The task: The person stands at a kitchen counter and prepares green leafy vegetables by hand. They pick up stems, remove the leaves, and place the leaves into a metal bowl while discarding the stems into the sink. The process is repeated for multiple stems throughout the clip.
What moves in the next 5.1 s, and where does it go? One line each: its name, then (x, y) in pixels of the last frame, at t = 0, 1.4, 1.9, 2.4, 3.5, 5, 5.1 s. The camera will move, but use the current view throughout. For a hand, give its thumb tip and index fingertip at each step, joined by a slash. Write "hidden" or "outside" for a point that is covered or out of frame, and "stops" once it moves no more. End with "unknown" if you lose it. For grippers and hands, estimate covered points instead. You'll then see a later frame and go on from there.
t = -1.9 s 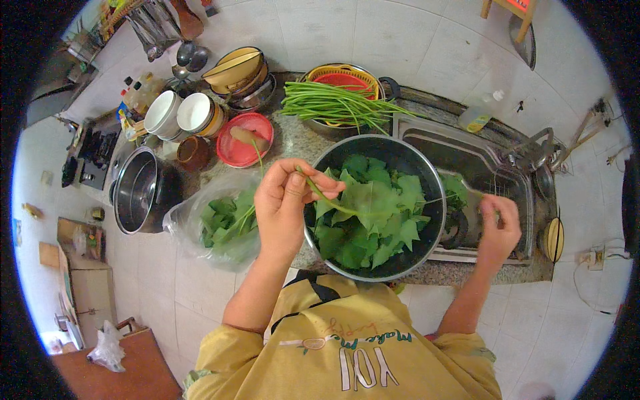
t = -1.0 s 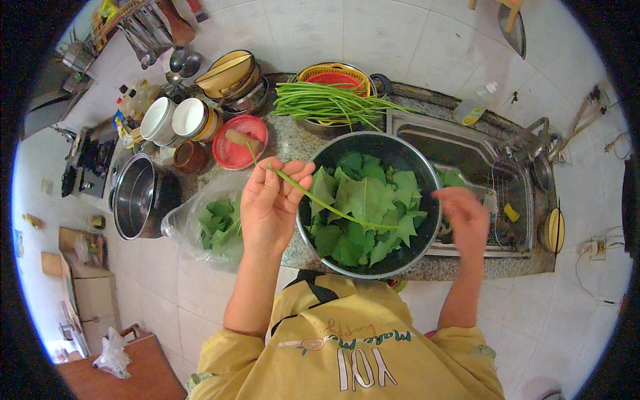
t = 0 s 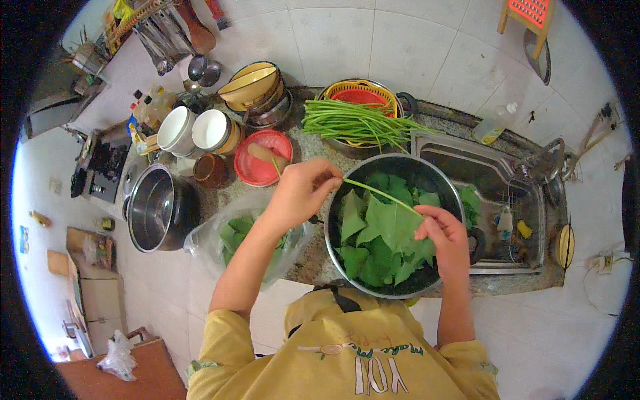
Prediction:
long green stem with a large heart-shaped leaf: hidden hidden (250, 234) (285, 250) (348, 251) (350, 266) (349, 267)
left hand: (333, 178)/(336, 174) (269, 217)/(269, 210) (255, 243)/(253, 236) (266, 250)/(270, 245) (313, 275)/(309, 242) (320, 246)/(329, 236) (321, 250)/(327, 238)
right hand: (426, 221)/(417, 210) (416, 242)/(414, 235) (373, 237)/(370, 230) (314, 232)/(304, 220) (397, 242)/(389, 235) (369, 266)/(381, 237) (363, 270)/(378, 238)

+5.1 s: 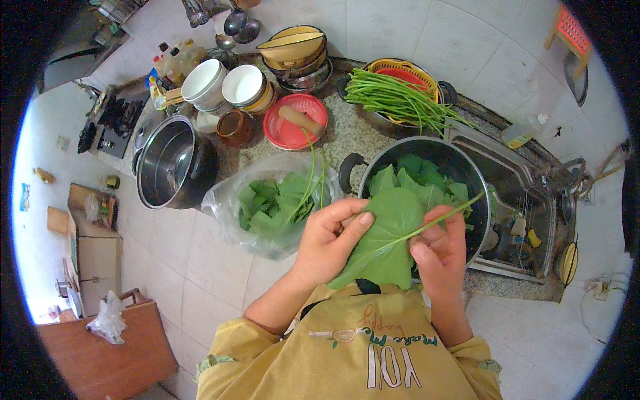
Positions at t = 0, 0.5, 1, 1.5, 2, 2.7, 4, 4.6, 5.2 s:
long green stem with a large heart-shaped leaf: (394, 241) (400, 237) (403, 237) (407, 237) (409, 236) (408, 235) (404, 234) (414, 224) (414, 220)
left hand: (367, 219)/(373, 208) (374, 265)/(373, 186) (378, 250)/(372, 180) (381, 254)/(376, 180) (388, 255)/(375, 181) (390, 252)/(368, 180) (385, 238)/(369, 186) (357, 253)/(360, 177) (356, 236)/(365, 193)
right hand: (409, 245)/(428, 214) (411, 240)/(436, 217) (414, 241)/(437, 223) (418, 241)/(441, 227) (418, 242)/(439, 231) (412, 245)/(435, 238) (410, 240)/(423, 228) (424, 228)/(440, 216) (429, 224)/(442, 213)

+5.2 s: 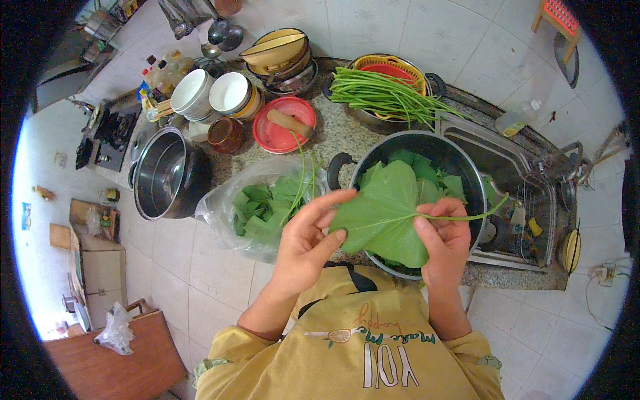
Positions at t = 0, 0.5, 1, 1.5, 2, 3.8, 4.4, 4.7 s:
long green stem with a large heart-shaped leaf: (402, 217) (372, 206) (369, 234) (400, 250) (397, 250) (423, 245) (428, 242) (439, 237)
left hand: (343, 236)/(350, 193) (292, 218)/(308, 201) (335, 261)/(354, 219) (374, 248)/(389, 225) (366, 233)/(384, 226) (409, 253)/(421, 223) (399, 247)/(423, 210) (412, 231)/(427, 208)
right hand: (418, 220)/(431, 209) (443, 213)/(438, 203) (452, 193)/(444, 196) (454, 189)/(445, 191) (456, 190)/(448, 188) (426, 249)/(452, 202) (434, 242)/(457, 203) (442, 237)/(457, 211)

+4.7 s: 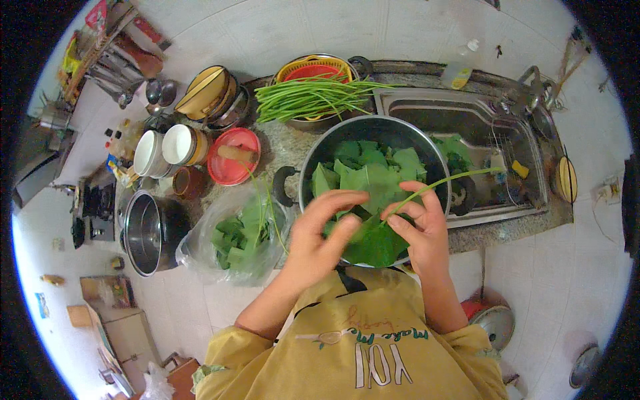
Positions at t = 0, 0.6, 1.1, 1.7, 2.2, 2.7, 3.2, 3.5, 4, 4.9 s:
long green stem with a large heart-shaped leaf: (384, 221) (376, 220) (374, 213) (400, 193) (455, 186) (467, 186) (431, 193) (404, 192) (384, 203) (379, 220)
left hand: (348, 225)/(357, 197) (364, 234)/(368, 226) (349, 214)/(367, 217) (347, 220)/(353, 215) (340, 197)/(344, 191) (362, 195)/(375, 162) (409, 208)/(414, 179) (379, 209)/(385, 194) (370, 211)/(375, 200) (369, 225)/(376, 227)
right hand: (390, 219)/(401, 187) (447, 170)/(440, 165) (442, 164)/(433, 161) (460, 167)/(458, 157) (492, 173)/(488, 168) (508, 176)/(505, 170) (442, 189)/(442, 183) (430, 188)/(429, 178) (400, 207)/(400, 194) (392, 217)/(383, 216)

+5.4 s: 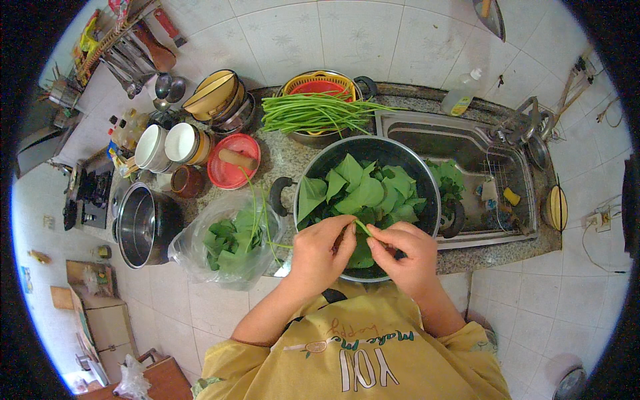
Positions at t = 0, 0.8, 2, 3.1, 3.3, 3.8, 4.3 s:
long green stem with a large heart-shaped leaf: (362, 226) (387, 244) (403, 224) (308, 100) hidden hidden hidden
small bunch of leafy green stems: (255, 218) (255, 218) (255, 218) (255, 218) (255, 218) (260, 212) (263, 207)
left hand: (351, 229)/(350, 220) (381, 246)/(380, 245) (363, 199)/(374, 198) (222, 272)/(234, 270) (247, 259)/(249, 257) (268, 226)/(259, 217) (276, 224)/(268, 224)
right hand: (372, 243)/(373, 229) (396, 258)/(396, 248) (428, 222)/(424, 206) (313, 98)/(313, 90) (309, 111)/(310, 104) (341, 207)/(338, 201) (299, 235)/(297, 228)

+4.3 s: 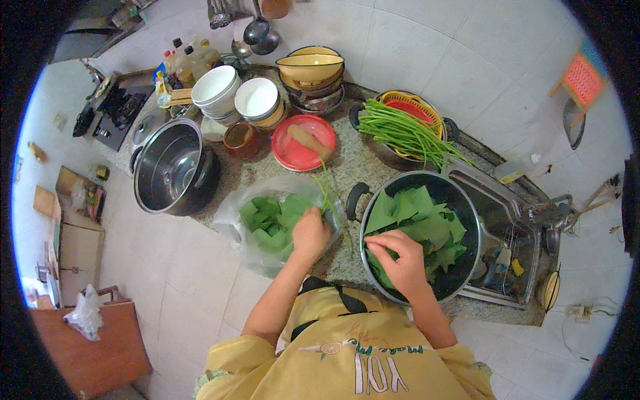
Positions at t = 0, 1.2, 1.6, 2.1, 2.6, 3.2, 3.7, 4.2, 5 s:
small bunch of leafy green stems: (322, 200) (346, 198) (396, 207) (415, 216) (465, 238) (520, 293) (531, 297) (514, 276) (523, 295)
left hand: (326, 222)/(317, 218) (332, 228)/(333, 215) (343, 239)/(348, 199) (389, 258)/(391, 240) (436, 275)/(454, 262) (522, 224)/(522, 215) (499, 233)/(511, 226) (512, 242)/(519, 230) (506, 277)/(511, 274)
right hand: (374, 247)/(372, 239) (343, 203)/(329, 199) (426, 200)/(416, 194) (440, 212)/(430, 205) (484, 238)/(478, 228) (534, 300)/(534, 293) (532, 293)/(530, 286) (509, 275)/(509, 266) (518, 298)/(522, 291)

